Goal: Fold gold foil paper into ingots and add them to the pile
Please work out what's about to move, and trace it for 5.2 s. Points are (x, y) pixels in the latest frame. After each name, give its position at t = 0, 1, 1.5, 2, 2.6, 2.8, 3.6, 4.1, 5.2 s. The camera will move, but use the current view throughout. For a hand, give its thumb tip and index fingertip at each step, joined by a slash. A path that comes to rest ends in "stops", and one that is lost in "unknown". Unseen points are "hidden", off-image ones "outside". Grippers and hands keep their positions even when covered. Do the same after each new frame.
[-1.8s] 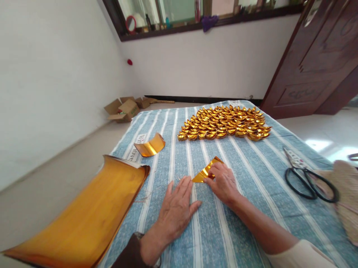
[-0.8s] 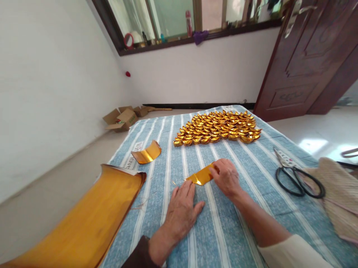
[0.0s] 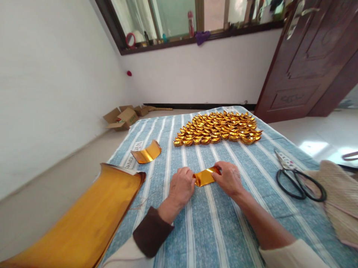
small folded gold foil piece: (205, 176) (210, 180) (202, 189) (200, 189) (199, 188) (196, 185) (193, 189) (192, 188) (194, 184)
left hand: (194, 179)/(193, 180) (199, 181)/(200, 181) (204, 176)/(205, 181) unknown
right hand: (214, 172)/(214, 170) (215, 173)/(217, 179) (211, 194)/(218, 201) (210, 178)/(205, 179) (206, 184)/(204, 184) (205, 186)/(203, 186) (196, 196)/(195, 198) (195, 196)/(194, 197) (196, 192)/(194, 196)

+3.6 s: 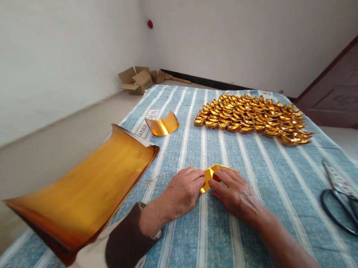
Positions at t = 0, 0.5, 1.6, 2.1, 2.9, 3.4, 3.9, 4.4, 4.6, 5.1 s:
small folded gold foil piece: (210, 177) (210, 176) (212, 173) stops
left hand: (204, 186)/(208, 188) (197, 191)/(205, 189) (204, 174)/(206, 177) (203, 173)/(205, 176) (203, 173)/(203, 178) stops
right hand: (212, 187)/(210, 187) (212, 186)/(210, 186) (214, 182)/(210, 185) (212, 185)/(205, 180) (211, 184)/(206, 180) (211, 184)/(206, 180) (211, 183)/(207, 181) (209, 183)/(208, 184) (205, 185)/(207, 182) (202, 184)/(205, 179)

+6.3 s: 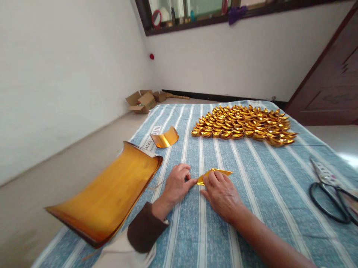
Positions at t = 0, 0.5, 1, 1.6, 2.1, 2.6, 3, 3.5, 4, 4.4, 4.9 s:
left hand: (195, 180)/(189, 182) (194, 185)/(200, 181) (203, 196)/(207, 183) (202, 197)/(206, 183) (204, 197)/(206, 184) (203, 196)/(206, 185) (204, 196)/(207, 186) (203, 196)/(207, 184) (202, 185)/(205, 187) (201, 179)/(202, 178) (202, 182)/(202, 176)
right hand: (201, 190)/(204, 181) (201, 189)/(203, 181) (203, 191)/(203, 181) (208, 196)/(203, 185) (208, 196)/(205, 187) (214, 194)/(213, 195) (215, 194)/(217, 199) (206, 200)/(203, 189) (211, 189)/(212, 193) (222, 167)/(219, 171) (219, 171)/(218, 170)

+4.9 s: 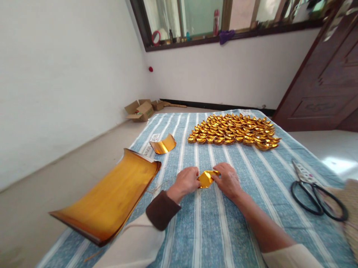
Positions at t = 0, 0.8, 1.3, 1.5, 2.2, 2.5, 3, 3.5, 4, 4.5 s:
left hand: (198, 185)/(198, 179) (200, 182)/(198, 187) (203, 187)/(202, 192) (203, 185)/(200, 191) (203, 184)/(200, 190) (203, 184)/(200, 191) (203, 184)/(200, 191) (203, 185)/(200, 191) (203, 184)/(201, 189) (205, 186)/(204, 188)
right hand: (213, 174)/(213, 174) (218, 183)/(216, 187) (217, 186)/(212, 188) (215, 185)/(209, 186) (215, 186)/(208, 182) (215, 187)/(209, 182) (215, 186)/(208, 182) (216, 186)/(208, 181) stops

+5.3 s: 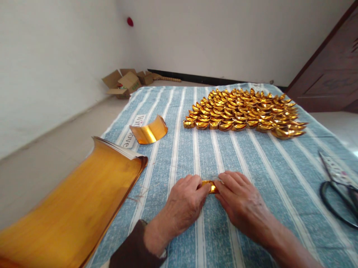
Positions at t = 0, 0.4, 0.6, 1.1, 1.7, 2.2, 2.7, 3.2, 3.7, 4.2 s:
left hand: (208, 190)/(207, 192) (210, 190)/(207, 193) (209, 190)/(208, 191) (201, 191)/(211, 186) (199, 191)/(209, 181) (195, 191)/(204, 189) (199, 190)/(202, 189) (197, 192)/(202, 190) (196, 191)/(204, 188) (202, 191)/(203, 193)
right hand: (217, 191)/(212, 191) (215, 197)/(213, 200) (217, 197)/(211, 196) (217, 199)/(210, 196) (217, 199)/(210, 195) (216, 200)/(210, 196) (217, 201)/(206, 192) (215, 202)/(203, 193) (216, 202)/(210, 199) (217, 200)/(212, 200)

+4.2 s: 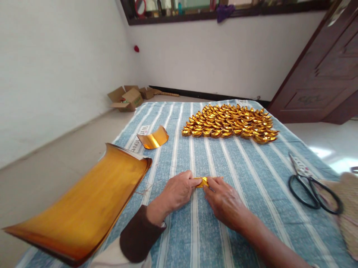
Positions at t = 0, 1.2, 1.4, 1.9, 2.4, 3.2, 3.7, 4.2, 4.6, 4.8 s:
small folded gold foil piece: (202, 182) (205, 180) (205, 180) (206, 181) (206, 181) (207, 181) (205, 182) (202, 185) (201, 187) (208, 174)
left hand: (197, 185)/(198, 188) (204, 205)/(208, 184) (203, 205)/(207, 183) (206, 206)/(207, 183) (207, 207)/(207, 185) (207, 206)/(208, 186) (199, 182)/(201, 181) (201, 184)/(202, 182) (202, 185)/(202, 185) (201, 177)/(202, 180)
right hand: (209, 192)/(205, 193) (211, 193)/(208, 196) (212, 193)/(206, 192) (213, 194)/(205, 193) (212, 194)/(207, 192) (210, 196)/(206, 187) (209, 196)/(207, 190) (209, 197)/(206, 192) (216, 190)/(212, 183) (215, 181)/(215, 171)

